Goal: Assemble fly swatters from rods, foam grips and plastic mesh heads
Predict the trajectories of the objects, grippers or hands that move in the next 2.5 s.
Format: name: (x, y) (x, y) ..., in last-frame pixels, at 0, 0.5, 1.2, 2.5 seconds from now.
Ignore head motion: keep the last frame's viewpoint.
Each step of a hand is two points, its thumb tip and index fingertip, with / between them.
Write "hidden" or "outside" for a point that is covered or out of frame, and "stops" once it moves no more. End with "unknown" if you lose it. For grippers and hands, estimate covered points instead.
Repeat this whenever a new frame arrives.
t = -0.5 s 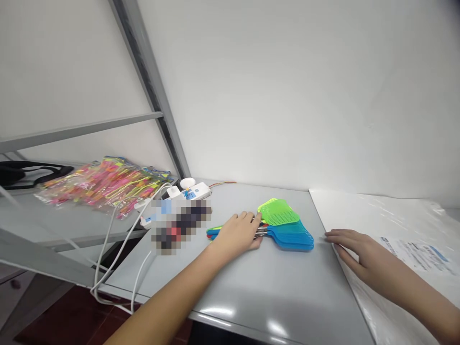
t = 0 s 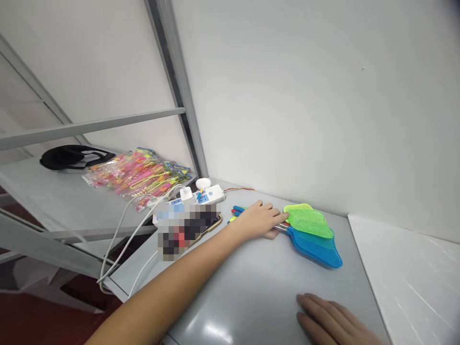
bunch of colorful fly swatters: (295, 231) (287, 229) (283, 227) (283, 227)
green mesh fly swatter: (295, 218) (286, 216) (286, 216) (313, 189)
left hand: (277, 233)/(289, 217) (276, 237)/(281, 210) (286, 296)/(289, 258) (292, 198)/(290, 200)

